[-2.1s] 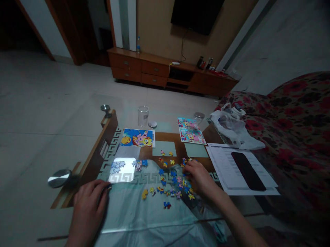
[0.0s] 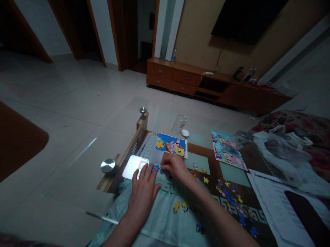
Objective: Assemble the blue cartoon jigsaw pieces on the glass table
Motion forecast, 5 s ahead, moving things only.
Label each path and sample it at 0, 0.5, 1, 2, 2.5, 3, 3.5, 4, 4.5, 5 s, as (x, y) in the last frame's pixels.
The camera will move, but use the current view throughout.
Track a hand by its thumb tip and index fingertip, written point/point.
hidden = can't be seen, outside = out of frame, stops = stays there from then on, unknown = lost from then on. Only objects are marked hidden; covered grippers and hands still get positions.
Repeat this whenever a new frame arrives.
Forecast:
right hand: (162, 167)/(161, 167) (162, 171)/(162, 167) (161, 172)/(162, 167) (161, 171)/(162, 167) (161, 171)/(162, 168) (169, 171)/(169, 167) (168, 171)/(167, 169) stops

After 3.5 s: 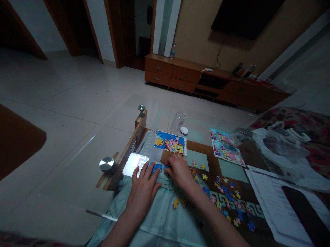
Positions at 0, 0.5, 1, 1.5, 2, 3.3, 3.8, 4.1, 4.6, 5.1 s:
blue jigsaw piece: (166, 168) (164, 168) (163, 168) (163, 168) (163, 169) (171, 170) (172, 170) (170, 168) hidden hidden
right hand: (167, 168)/(166, 166) (165, 169)/(165, 166) (165, 168)/(165, 167) (166, 169)/(165, 167) (166, 168)/(164, 168) (173, 172)/(172, 166) (175, 170)/(174, 168) (172, 168)/(172, 167) (172, 168)/(172, 168) (175, 166)/(171, 168)

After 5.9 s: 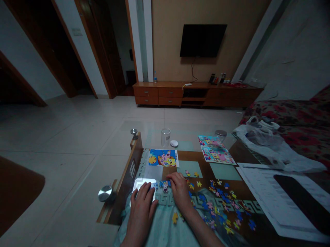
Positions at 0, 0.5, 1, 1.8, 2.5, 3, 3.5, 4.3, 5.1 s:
blue jigsaw piece: hidden hidden hidden hidden (164, 183) (163, 182) hidden hidden (153, 183)
left hand: (153, 199)/(155, 189) (152, 199)/(155, 189) (152, 199)/(155, 189) (151, 198)/(153, 188) (150, 197)/(152, 188) (157, 184)/(162, 180) (157, 179)/(162, 180) (144, 180)/(148, 180) (149, 191)/(153, 193)
right hand: (172, 179)/(166, 179) (171, 179)/(166, 179) (171, 179)/(166, 179) (170, 179)/(165, 179) (165, 184)/(162, 181) (167, 182)/(164, 181) (167, 182)/(164, 181) (163, 182)/(160, 181) (156, 186)/(153, 182)

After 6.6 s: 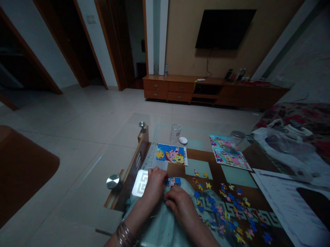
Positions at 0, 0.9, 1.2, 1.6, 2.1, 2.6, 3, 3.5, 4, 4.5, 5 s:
blue jigsaw piece: (166, 188) (167, 181) (166, 182) (165, 182) (165, 182) (163, 182) (162, 186) (163, 187) (163, 194) (165, 196) (166, 196)
left hand: (165, 177)/(169, 181) (158, 184)/(161, 180) (160, 184)/(162, 181) (160, 183)/(163, 181) (160, 183)/(164, 181) (157, 193)/(163, 189) (153, 183)/(160, 180) (156, 179)/(163, 176) (155, 178)/(161, 176) (160, 180)/(165, 177) (161, 181)/(164, 178)
right hand: (170, 201)/(163, 202) (170, 180)/(166, 178) (169, 183)/(166, 179) (168, 183)/(166, 179) (168, 182)/(166, 180) (165, 179)/(164, 179) (166, 186)/(162, 184) (164, 190)/(160, 185) (168, 195)/(164, 193) (170, 198)/(167, 194) (171, 197)/(166, 195)

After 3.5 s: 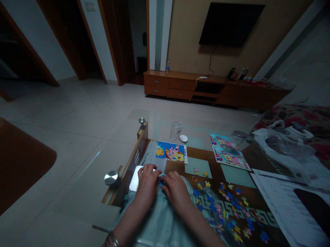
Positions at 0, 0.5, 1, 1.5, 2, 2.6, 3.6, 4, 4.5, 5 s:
blue jigsaw piece: (162, 185) (162, 192) (165, 193) (165, 194) (167, 182) (165, 180) (165, 181) (163, 184) (162, 184) (162, 187)
right hand: (163, 188)/(160, 183) (167, 193)/(163, 191) (169, 196)/(166, 192) (170, 195)/(166, 193) (171, 184)/(168, 182) (169, 181)/(168, 179) (170, 184)/(166, 182) (168, 186)/(163, 185) (168, 187)/(165, 186) (168, 190)/(165, 188)

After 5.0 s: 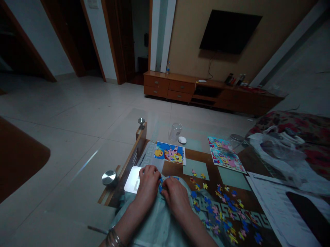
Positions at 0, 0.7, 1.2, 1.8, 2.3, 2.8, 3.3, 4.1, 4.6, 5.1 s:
blue jigsaw piece: (161, 188) (163, 189) (165, 191) (163, 191) (163, 179) (163, 180) (162, 180) hidden hidden hidden
left hand: (157, 178)/(161, 178) (156, 179)/(161, 178) (156, 179)/(161, 178) (156, 179)/(161, 178) (157, 178)/(161, 178) (157, 179)/(161, 178) (157, 177)/(161, 177) (162, 215)/(167, 211) (162, 212)/(168, 209) (162, 213)/(168, 209)
right hand: (166, 191)/(163, 189) (168, 193)/(165, 189) (169, 189)/(165, 187) (165, 195)/(163, 190) (168, 180)/(164, 179) (167, 181)/(163, 179) (167, 182)/(164, 179) (189, 185)/(182, 181) (172, 186)/(171, 175) (174, 185)/(172, 176)

